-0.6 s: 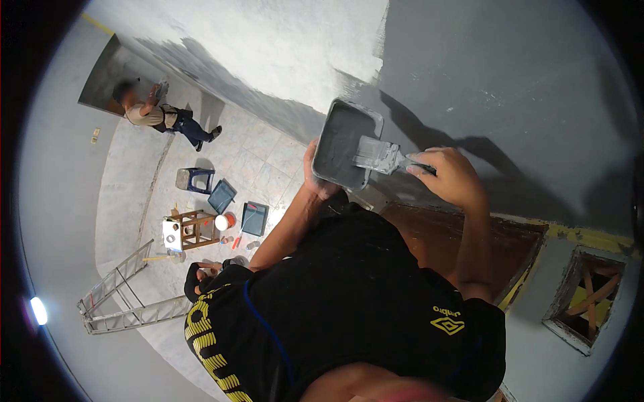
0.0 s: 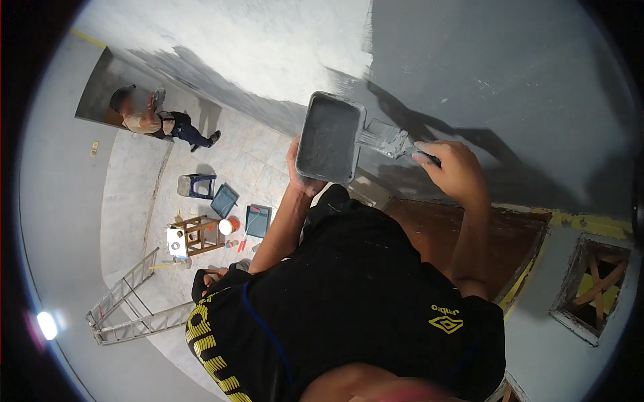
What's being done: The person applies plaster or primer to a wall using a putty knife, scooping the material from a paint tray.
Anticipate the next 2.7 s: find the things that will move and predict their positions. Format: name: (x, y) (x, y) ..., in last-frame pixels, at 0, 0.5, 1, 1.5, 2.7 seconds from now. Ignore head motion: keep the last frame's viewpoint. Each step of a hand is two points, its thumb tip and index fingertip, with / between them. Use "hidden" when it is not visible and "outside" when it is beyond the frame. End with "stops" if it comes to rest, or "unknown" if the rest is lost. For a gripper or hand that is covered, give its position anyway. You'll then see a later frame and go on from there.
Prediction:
wide paint-covered brush: (396, 143) (409, 149) (390, 153) (424, 145) (460, 126)
right hand: (419, 159)/(422, 146) (417, 160)/(417, 170) (407, 163)/(412, 182) (424, 168)/(417, 179) (453, 149)/(441, 161)

